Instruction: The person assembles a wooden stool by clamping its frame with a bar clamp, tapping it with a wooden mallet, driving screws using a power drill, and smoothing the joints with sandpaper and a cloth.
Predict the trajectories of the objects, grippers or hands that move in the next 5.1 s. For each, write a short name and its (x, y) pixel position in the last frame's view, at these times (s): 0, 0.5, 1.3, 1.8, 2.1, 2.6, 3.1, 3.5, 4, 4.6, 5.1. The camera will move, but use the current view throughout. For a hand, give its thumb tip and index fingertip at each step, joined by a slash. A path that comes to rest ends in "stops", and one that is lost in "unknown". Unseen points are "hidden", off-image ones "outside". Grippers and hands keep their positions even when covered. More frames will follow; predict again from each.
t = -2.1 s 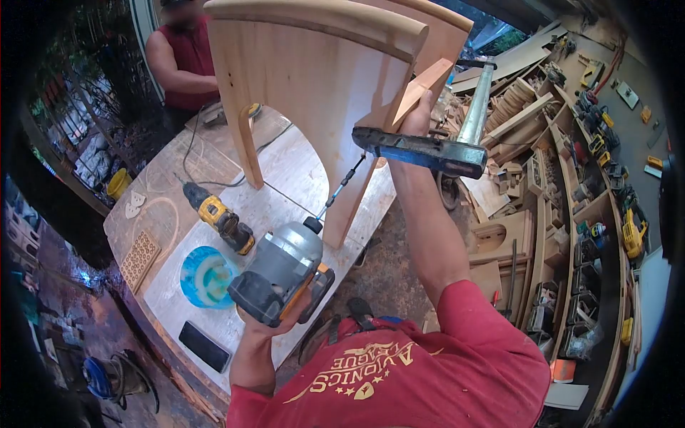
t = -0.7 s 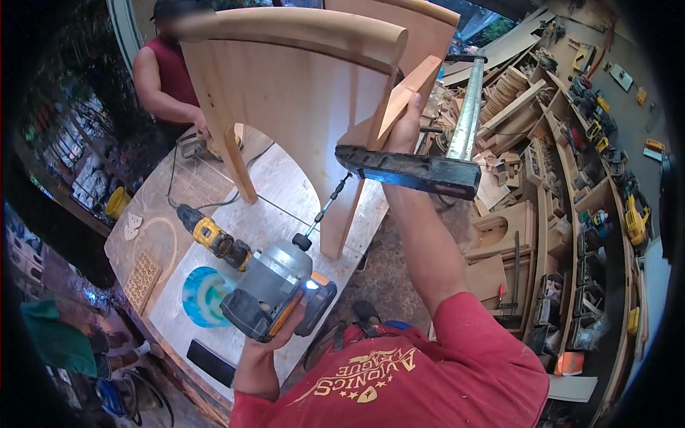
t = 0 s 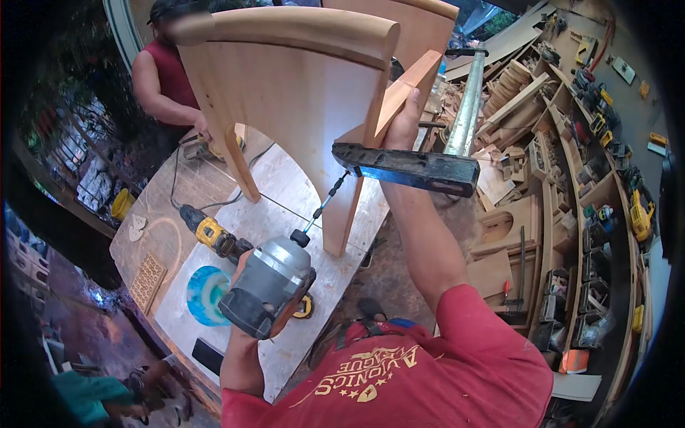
gray cordless impact driver: (270, 286) (266, 289) (261, 285) (261, 279) (254, 273) (251, 274) (252, 274) (259, 272) (263, 275) (253, 273) (259, 272)
left hand: (291, 297)/(270, 263) (297, 302)/(290, 278) (306, 292)/(305, 280) (316, 282)/(314, 277) (320, 280)/(313, 264) (327, 279)/(320, 260) (325, 281)/(320, 267) (336, 276)/(332, 264) (337, 279)/(331, 262) (323, 278)/(315, 255) (326, 280)/(318, 246)
right hand: (420, 91)/(388, 84) (420, 92)/(384, 91) (417, 92)/(391, 88) (420, 92)/(388, 88) (423, 93)/(389, 91) (425, 96)/(398, 89) (423, 97)/(393, 91) (422, 95)/(396, 91) (426, 93)/(396, 91) (421, 94)/(381, 97) (413, 95)/(382, 92)

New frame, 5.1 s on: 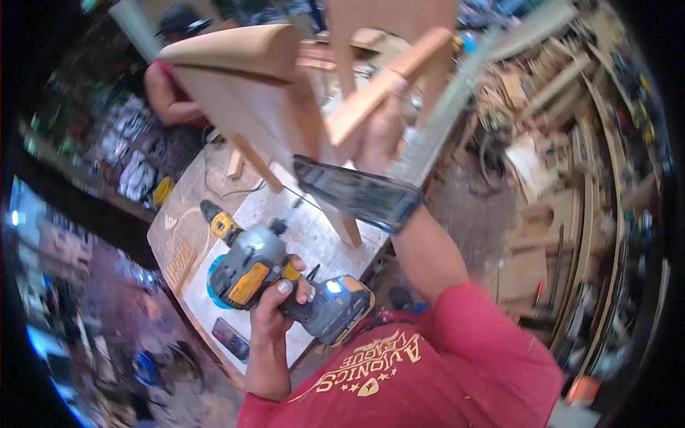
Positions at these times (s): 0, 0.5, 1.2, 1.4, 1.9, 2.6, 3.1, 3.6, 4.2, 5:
gray cordless impact driver: (248, 267) (243, 275) (256, 373) (256, 358) (253, 328) (213, 321) stops
smartphone: (231, 339) (231, 339) (231, 339) (231, 339) (231, 339) (231, 339) (231, 339) (224, 338) (230, 359) (306, 427)
left hand: (287, 285)/(290, 251) (267, 300)/(263, 271) (270, 357)/(255, 356) (268, 342)/(243, 348) (250, 327)/(228, 327) (222, 312)/(201, 320) (237, 331)/(212, 331) (244, 346)/(216, 355) (234, 370)/(231, 362) outside
right hand: (401, 84)/(372, 82) (398, 79)/(367, 78) (388, 146)/(393, 130) (308, 290)/(300, 268) (242, 297)/(238, 289) (228, 291)/(213, 279) (241, 309)/(231, 296) (265, 322)/(253, 311) (290, 334)/(275, 327) (359, 343)/(344, 338)

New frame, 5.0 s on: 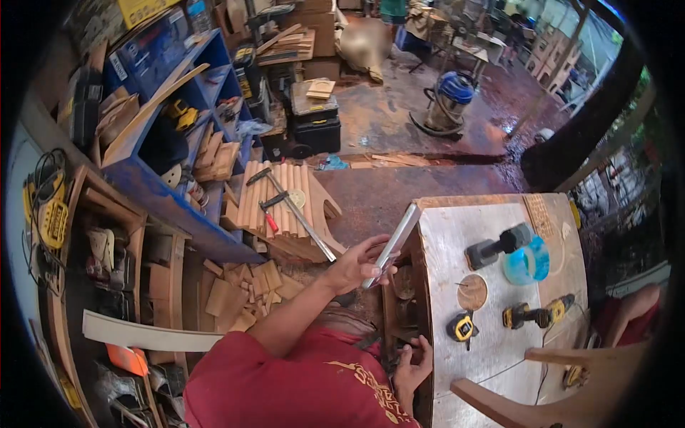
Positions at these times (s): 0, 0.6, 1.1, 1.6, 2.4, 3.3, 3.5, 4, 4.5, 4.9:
smartphone: (392, 245) (193, 129) hidden hidden hidden hidden hidden hidden hidden hidden
left hand: (376, 270)/(389, 239) (206, 138)/(185, 145) (174, 127)/(163, 129) (406, 177)/(404, 155) (494, 425)/(529, 384) outside/(564, 419) outside/(562, 415) (558, 411)/(560, 388) outside/(563, 418) outside/(554, 424)
right hand: (409, 347)/(420, 339) (374, 285)/(383, 273) (376, 268)/(386, 257) (390, 284)/(406, 277) outside unknown

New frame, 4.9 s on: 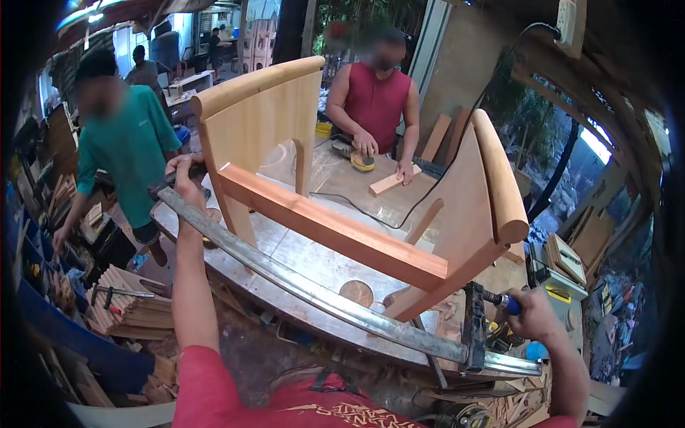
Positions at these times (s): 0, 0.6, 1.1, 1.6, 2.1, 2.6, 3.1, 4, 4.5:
long bar clamp with blue handle: (316, 296) (334, 309) (343, 316) (342, 319) (340, 366) (328, 389) (364, 395) outside (426, 410)
left hand: (184, 158)/(184, 158) (186, 157)/(184, 156) (186, 162)/(184, 166) (185, 161)/(184, 160) (165, 213)/(165, 211) (267, 269)/(265, 266) (334, 308)/(325, 310) (418, 384)/(424, 366) (380, 385)/(398, 370)
right hand: (509, 314)/(505, 299) (513, 320)/(506, 310) (509, 318)/(517, 298) (507, 311)/(513, 305) (494, 334)/(496, 326) outside outside outside outside

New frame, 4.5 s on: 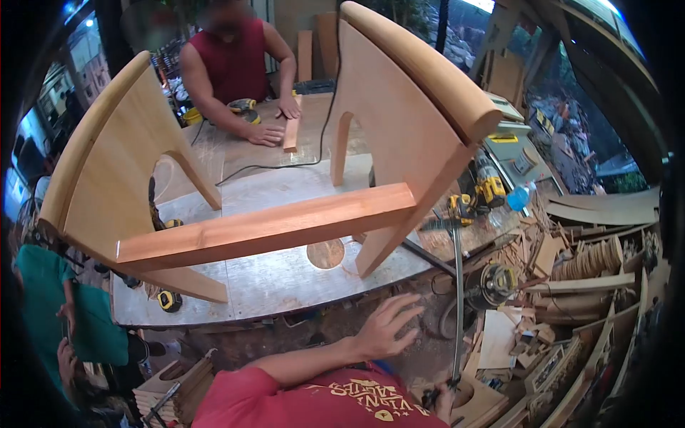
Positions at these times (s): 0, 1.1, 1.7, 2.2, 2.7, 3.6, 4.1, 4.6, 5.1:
long bar clamp with blue handle: (459, 305) (444, 215) (412, 261) (421, 295) stops
left hand: (414, 328)/(419, 306) (328, 363)/(320, 356) (286, 371)/(279, 366) (167, 354)/(165, 352) (149, 294)/(146, 291) (109, 269)/(106, 262) (103, 270)/(97, 265) (98, 267)/(93, 261) (96, 268)/(96, 260)
right hand: (439, 381)/(439, 382) (438, 242)/(436, 245) (426, 274)/(430, 266) (279, 357)/(285, 358) (228, 341)/(235, 340) (122, 285)/(126, 282) (139, 214)/(148, 207) (137, 218)/(149, 212) (134, 218)/(146, 214)

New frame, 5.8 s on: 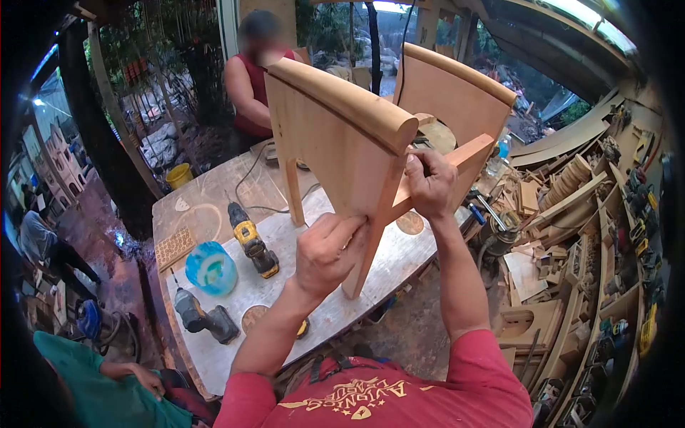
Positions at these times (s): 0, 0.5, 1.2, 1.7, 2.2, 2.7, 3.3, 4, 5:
gray cordless impact driver: (197, 314) (197, 314) (197, 314) (197, 314) (191, 326) (224, 315) (255, 289) stops
left hand: (361, 229)/(362, 220) (360, 230)/(358, 221) (355, 244)/(346, 217) (224, 346)/(189, 346) (203, 326)/(191, 325) (252, 335)/(248, 309) (279, 318)/(272, 284) (282, 315)/(277, 283) (281, 317)/(280, 292)
right hand: (411, 159)/(410, 157) (411, 160)/(412, 160) (417, 193)/(411, 178) (403, 214)/(398, 191) (373, 219)/(373, 182) (362, 208)/(369, 193) (359, 206)/(368, 191) (361, 207)/(367, 192) (361, 205)/(372, 200)

